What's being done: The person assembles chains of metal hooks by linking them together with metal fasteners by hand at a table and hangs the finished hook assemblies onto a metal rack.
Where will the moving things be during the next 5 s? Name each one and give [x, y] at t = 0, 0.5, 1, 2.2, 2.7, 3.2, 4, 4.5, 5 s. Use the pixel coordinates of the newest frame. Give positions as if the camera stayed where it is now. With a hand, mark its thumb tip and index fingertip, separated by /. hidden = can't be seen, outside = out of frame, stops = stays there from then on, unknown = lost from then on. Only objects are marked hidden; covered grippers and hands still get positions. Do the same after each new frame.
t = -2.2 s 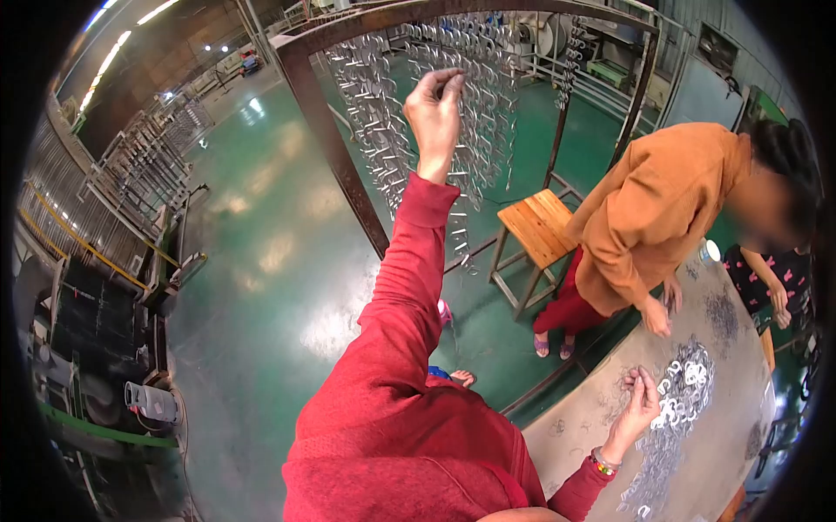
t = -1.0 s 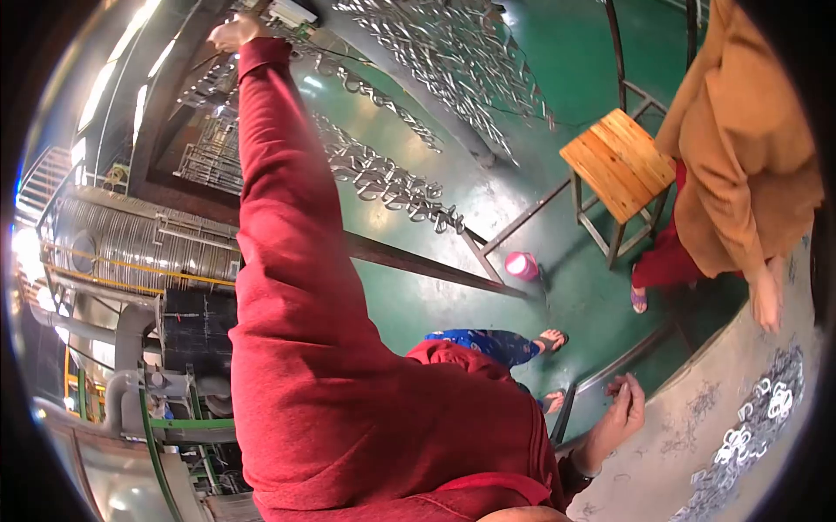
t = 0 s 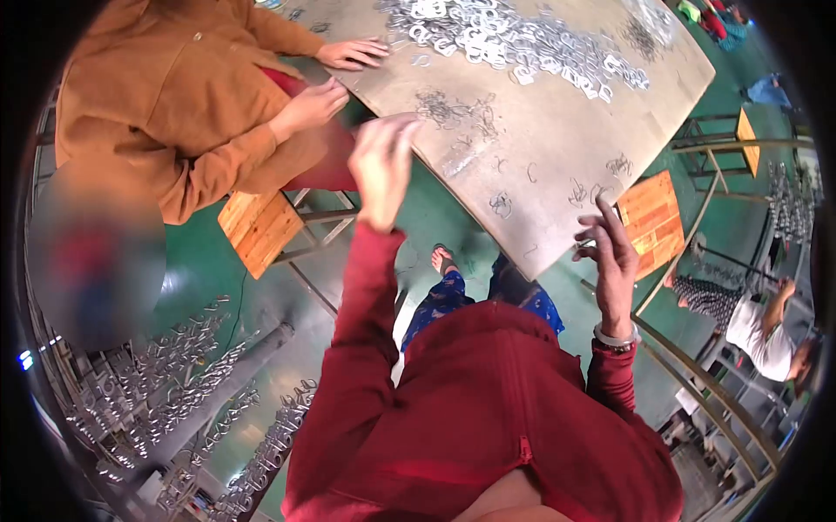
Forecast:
short chain of metal hooks and wire links: hidden hidden hidden [612, 142] [600, 131] [615, 124] [598, 124] [574, 131] [516, 182]
left hand: [398, 131]/[396, 122] [505, 119]/[505, 116] [501, 123]/[496, 117] [611, 133]/[610, 130] [597, 129]/[598, 124] [616, 133]/[614, 128] [457, 139]/[456, 131] [471, 120]/[468, 118] [508, 191]/[507, 183]
right hand: [597, 227]/[600, 198] [681, 150]/[675, 139] [591, 90]/[593, 77] [612, 147]/[613, 136] [613, 97]/[606, 87] [628, 117]/[625, 105] [618, 125]/[618, 113] [594, 129]/[595, 115] [519, 197]/[518, 185]

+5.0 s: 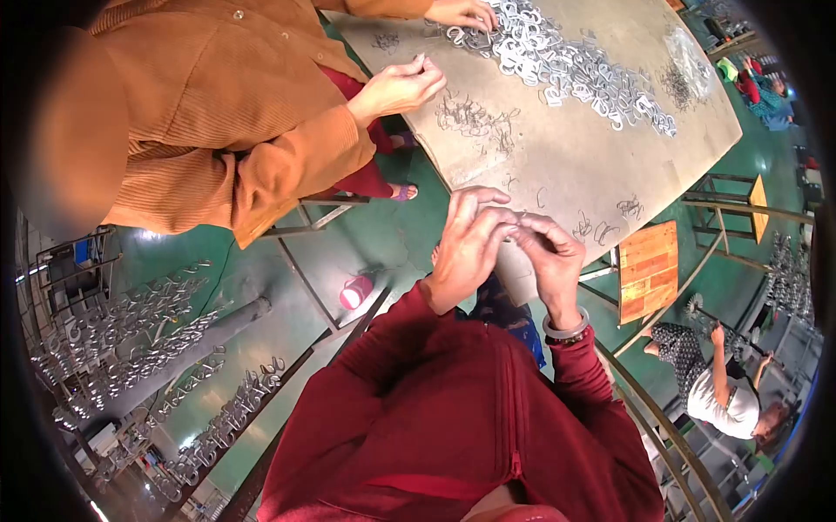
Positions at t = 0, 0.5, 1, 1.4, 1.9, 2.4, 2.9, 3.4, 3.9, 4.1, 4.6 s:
short chain of metal hooks and wire links: [517, 219] [409, 259] [405, 280] [479, 223] [556, 207] [580, 213] [574, 202] [633, 161] [715, 173] [716, 177] [749, 185]
left hand: [507, 226]/[508, 219] [398, 257]/[397, 253] [393, 270]/[391, 266] [454, 211]/[452, 205] [533, 197]/[530, 190] [558, 206]/[560, 199] [560, 193]/[560, 190] [625, 156]/[629, 155] [723, 162]/[723, 155] [711, 163]/[711, 152] [576, 172]/[582, 172]
right hand: [517, 234]/[518, 222] [476, 155]/[477, 149] [524, 158]/[533, 138] [597, 219]/[595, 212] [590, 217]/[592, 214] [582, 213]/[583, 204] [592, 113]/[592, 109] [636, 127]/[638, 120] [746, 166]/[748, 151] [746, 169]/[748, 157] [756, 181]/[757, 170]

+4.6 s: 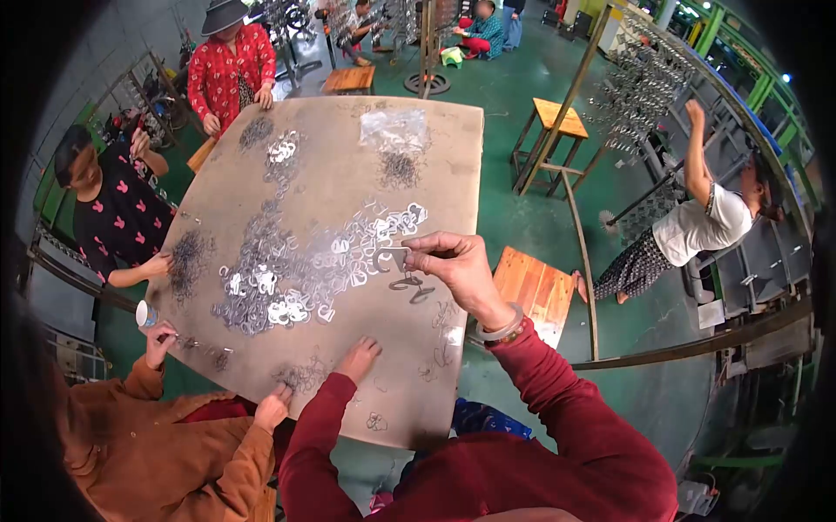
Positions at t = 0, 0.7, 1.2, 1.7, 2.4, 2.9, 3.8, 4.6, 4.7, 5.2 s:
short chain of metal hooks and wire links: [409, 275] [371, 339] [353, 330] [342, 301] [302, 292] [265, 401] [276, 475] [286, 456] [295, 462] [309, 468]
left hand: [375, 353]/[380, 346] [340, 337]/[339, 329] [353, 340]/[353, 334] [337, 307]/[336, 303] [267, 312]/[266, 311] [238, 410]/[236, 407] [253, 477]/[247, 471] [264, 458]/[258, 455] [274, 454]/[265, 449] [293, 456]/[280, 450]
right hand: [411, 260]/[406, 246] [379, 322]/[374, 304] [362, 333]/[357, 321] [347, 301]/[339, 295] [410, 199]/[418, 193] [379, 287]/[374, 277] [379, 329]/[378, 326] [370, 311]/[367, 307] [360, 313]/[356, 306] [366, 291]/[363, 280]

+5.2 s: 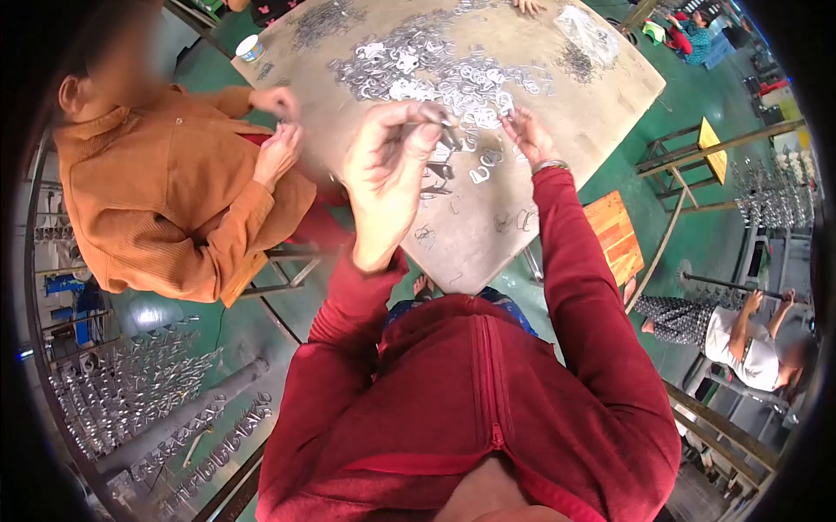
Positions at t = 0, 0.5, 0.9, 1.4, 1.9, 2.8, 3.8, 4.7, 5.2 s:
short chain of metal hooks and wire links: [440, 157] [490, 124] [484, 123] [527, 122] [561, 112] [533, 103] [552, 112] hidden hidden
left hand: [436, 131]/[428, 113] [491, 103]/[494, 94] [469, 103]/[470, 93] [457, 201]/[452, 198] [518, 221]/[519, 218] [415, 185]/[412, 181] [429, 174]/[424, 171] [418, 193]/[418, 193] [424, 198]/[424, 192]
right hand: [512, 115]/[512, 108] [527, 75]/[523, 55] [525, 71]/[527, 58] [606, 71]/[606, 52] [696, 88]/[692, 65] [649, 67]/[640, 48] [656, 91]/[654, 68] unknown

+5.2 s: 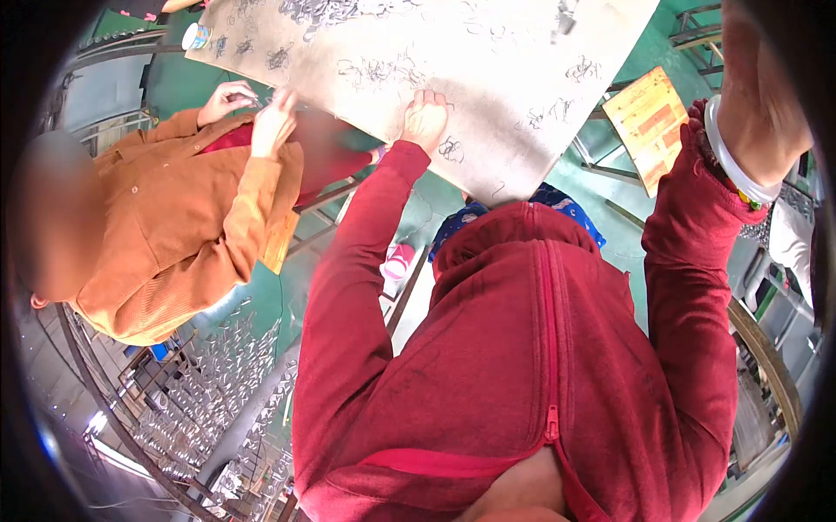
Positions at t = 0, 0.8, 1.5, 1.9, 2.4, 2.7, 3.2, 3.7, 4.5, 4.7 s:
left hand: [437, 110]/[436, 103] [479, 159]/[479, 154] [452, 157]/[444, 152] [434, 146]/[428, 145] [450, 139]/[441, 136] [446, 128]/[436, 122] [499, 119]/[497, 116] [437, 110]/[436, 105] [423, 119]/[420, 93] [431, 123]/[433, 104]

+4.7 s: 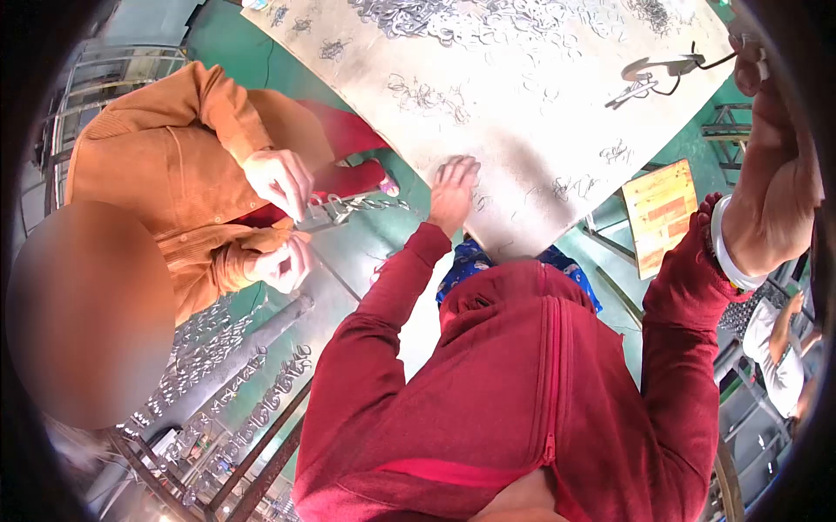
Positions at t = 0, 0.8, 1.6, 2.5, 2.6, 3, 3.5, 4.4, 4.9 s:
short chain of metal hooks and wire links: hidden hidden hidden hidden hidden [517, 186] [512, 255] [594, 149] [549, 196]
left hand: [463, 175]/[471, 157] [468, 131]/[453, 121] [525, 206]/[526, 199] [449, 152]/[449, 146] [443, 145]/[441, 139] [420, 141]/[420, 136] [496, 188]/[505, 181] [418, 143]/[423, 126] [420, 109]/[424, 102]

